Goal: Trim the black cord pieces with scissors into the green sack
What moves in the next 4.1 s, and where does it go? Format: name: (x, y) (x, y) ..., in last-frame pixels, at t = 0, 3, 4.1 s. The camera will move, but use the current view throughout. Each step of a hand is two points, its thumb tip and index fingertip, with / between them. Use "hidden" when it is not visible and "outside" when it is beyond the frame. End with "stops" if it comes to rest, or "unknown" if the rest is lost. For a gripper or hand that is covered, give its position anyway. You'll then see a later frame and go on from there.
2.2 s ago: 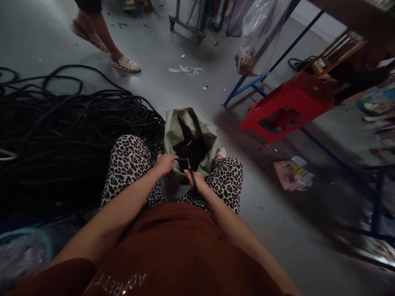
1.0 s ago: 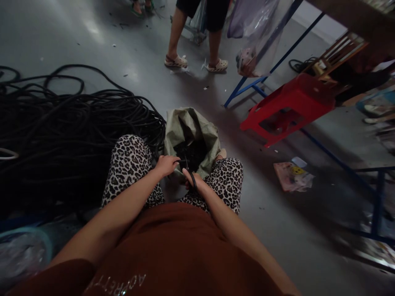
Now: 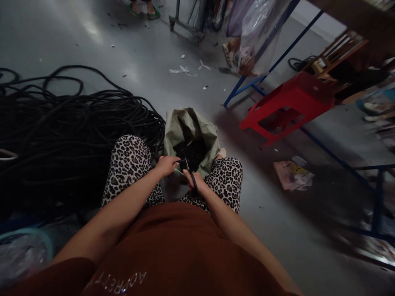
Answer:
black-handled scissors: (191, 173) (192, 185) (189, 174)
black cord: (181, 161) (174, 159) (179, 158)
right hand: (184, 170)/(185, 181) (180, 188)/(184, 190) (182, 172)/(183, 179)

